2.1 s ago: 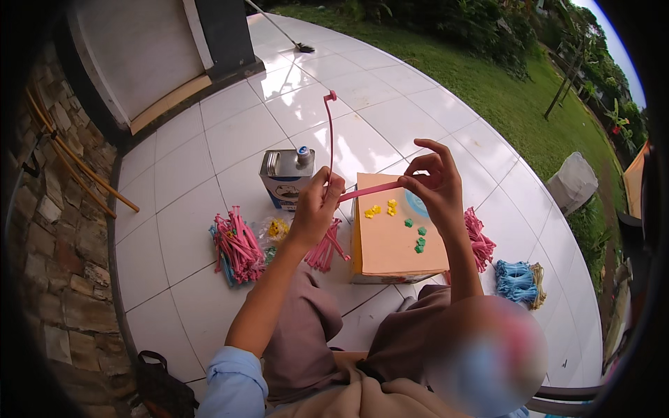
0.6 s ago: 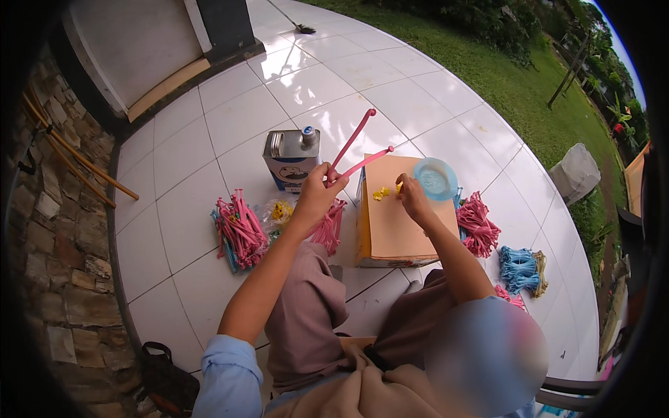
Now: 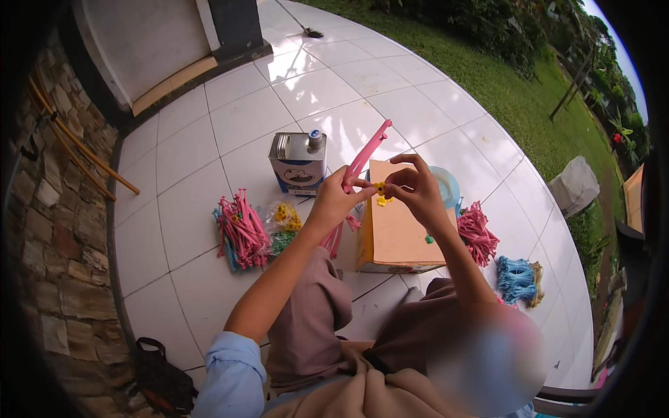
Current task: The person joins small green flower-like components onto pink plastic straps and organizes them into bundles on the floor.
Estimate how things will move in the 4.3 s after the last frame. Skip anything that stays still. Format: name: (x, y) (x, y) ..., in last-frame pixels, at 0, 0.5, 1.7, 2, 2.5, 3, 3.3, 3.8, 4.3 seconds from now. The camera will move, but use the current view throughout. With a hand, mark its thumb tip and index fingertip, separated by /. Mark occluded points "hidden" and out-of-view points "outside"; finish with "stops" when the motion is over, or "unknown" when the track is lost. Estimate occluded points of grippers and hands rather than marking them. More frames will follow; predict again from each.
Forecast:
pair of pink plastic straps: (347, 187) (352, 183) (364, 190) (365, 187) (361, 183) (376, 177) (372, 211) (356, 193) (368, 191)
yellow plastic flower: (380, 188) (396, 169) (391, 174) (389, 170) (387, 166) (388, 189) (388, 201) hidden hidden
left hand: (372, 191)/(350, 188) (367, 176)/(354, 182) (380, 191)/(373, 190) (379, 184)/(371, 187) (378, 182)/(369, 181) (346, 161)/(343, 137) (373, 215)/(386, 195) (366, 191)/(371, 195) (373, 190)/(377, 189)
right hand: (387, 187)/(393, 164) (401, 169)/(412, 147) (391, 174)/(407, 154) (391, 167)/(420, 144) (401, 158)/(426, 135) (381, 184)/(393, 155) (393, 208)/(387, 181) (425, 213)/(421, 202) (418, 213)/(415, 203)

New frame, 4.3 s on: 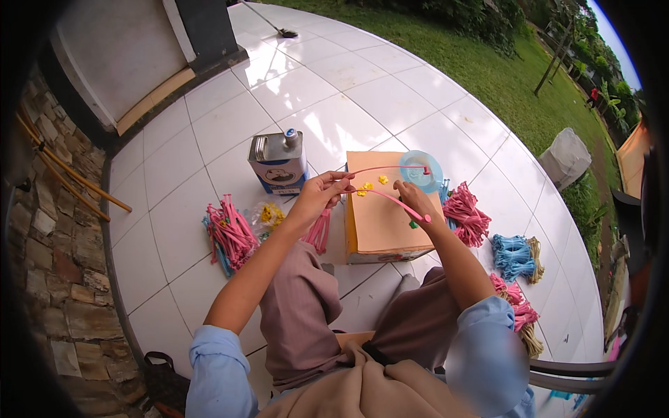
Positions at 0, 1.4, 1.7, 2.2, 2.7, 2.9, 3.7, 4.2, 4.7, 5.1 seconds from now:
pair of pink plastic straps: (343, 182) (341, 182) (341, 184) (347, 189) (342, 190) (344, 193) (277, 170) (233, 235) stops
left hand: (346, 180)/(352, 179) (349, 166)/(348, 171) (352, 169)/(350, 173) (358, 175)/(354, 176) (357, 176)/(353, 177) (359, 180)/(355, 181) (281, 148)/(266, 126) (225, 234)/(218, 227) (302, 217)/(301, 207) (317, 230)/(313, 219)
right hand: (401, 199)/(397, 190) (365, 162)/(378, 142) (362, 165)/(378, 142) (364, 170)/(382, 142) (363, 172)/(372, 135) (365, 178)/(370, 142) (306, 193)/(305, 166) (234, 239)/(237, 235) (326, 214)/(332, 213) (321, 224)/(333, 219)

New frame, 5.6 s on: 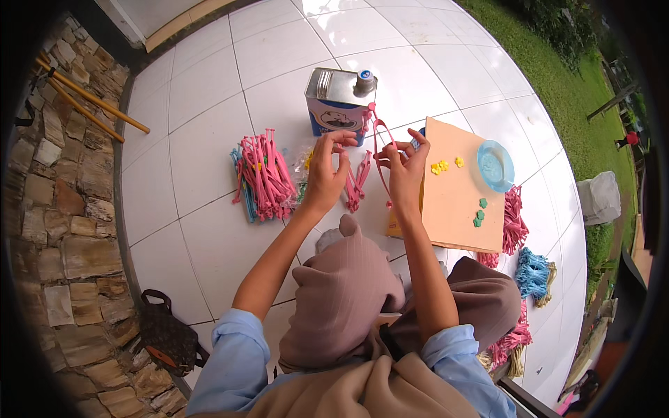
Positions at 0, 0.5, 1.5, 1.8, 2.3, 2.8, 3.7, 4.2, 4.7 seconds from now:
pair of pink plastic straps: (389, 152) (464, 115) (434, 151) (421, 153) (395, 141) (401, 142) (435, 159) (440, 162) (436, 157)
yellow plastic flower: (436, 168) (436, 168) (436, 168) (436, 168) (436, 168) (436, 168) (485, 154) (486, 146) (482, 143)
left hand: (348, 152)/(352, 134) (476, 132)/(453, 118) (443, 118)/(437, 128) (443, 154)/(429, 137) (413, 132)/(402, 137) (423, 135)/(398, 142) (462, 160)/(431, 165) (466, 161)/(433, 173) (462, 157)/(429, 172)
right hand: (392, 145)/(409, 131) (527, 139)/(569, 121) (531, 178)/(549, 155) (521, 167)/(533, 145) (445, 186)/(444, 176) (443, 150)/(444, 138) (488, 155)/(506, 133) (487, 148)/(507, 134) (499, 141)/(508, 124)

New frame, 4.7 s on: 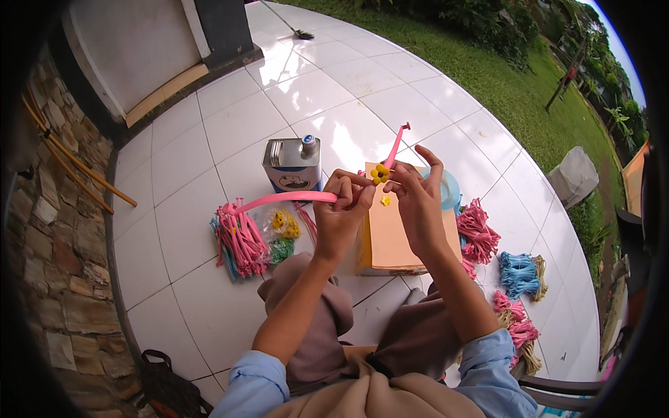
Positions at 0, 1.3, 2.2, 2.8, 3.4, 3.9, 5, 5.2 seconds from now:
pair of pink plastic straps: (348, 195) (353, 195) (352, 192) (361, 187) (340, 194) (335, 189) (351, 206) (350, 206)
yellow plastic flower: (379, 173) (383, 172) (379, 173) (360, 184) hidden hidden (361, 235) (358, 237)
left hand: (372, 190)/(345, 208) (376, 188)/(348, 208) (372, 187)/(350, 198) (335, 176)/(339, 138) (346, 189)/(340, 188) (340, 182)/(337, 182) (360, 193)/(358, 205) (359, 193)/(358, 205)
right hand: (394, 167)/(412, 149) (385, 172)/(411, 142) (390, 162)/(420, 124) (364, 187)/(395, 146) (412, 186)/(439, 139) (413, 179)/(419, 154) (433, 173)/(453, 140) (435, 173)/(455, 142)

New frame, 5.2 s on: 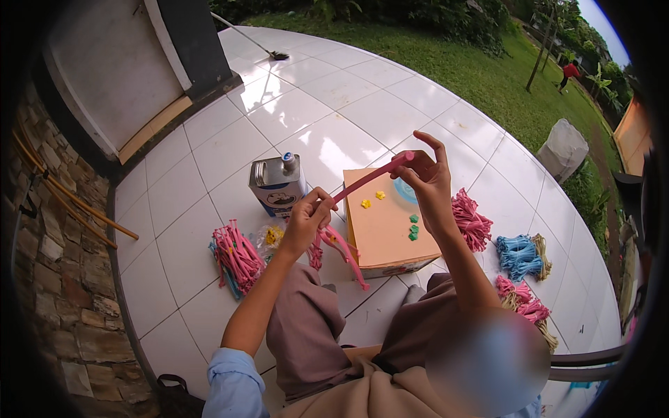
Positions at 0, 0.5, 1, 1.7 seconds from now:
pair of pink plastic straps: (324, 211) (324, 216) (330, 218) (337, 213)
yellow plastic flower: (341, 240) (343, 237) (352, 241) (360, 228)
green plastic flower: (414, 218) (414, 225) (414, 231) (376, 190)
left hand: (332, 198)/(333, 210) (329, 193)/(332, 203) (342, 196)/(342, 206) (348, 193)/(345, 198)
right hand: (397, 168)/(414, 136) (396, 213)/(397, 192) (411, 238)/(414, 224) (379, 189)/(393, 170)

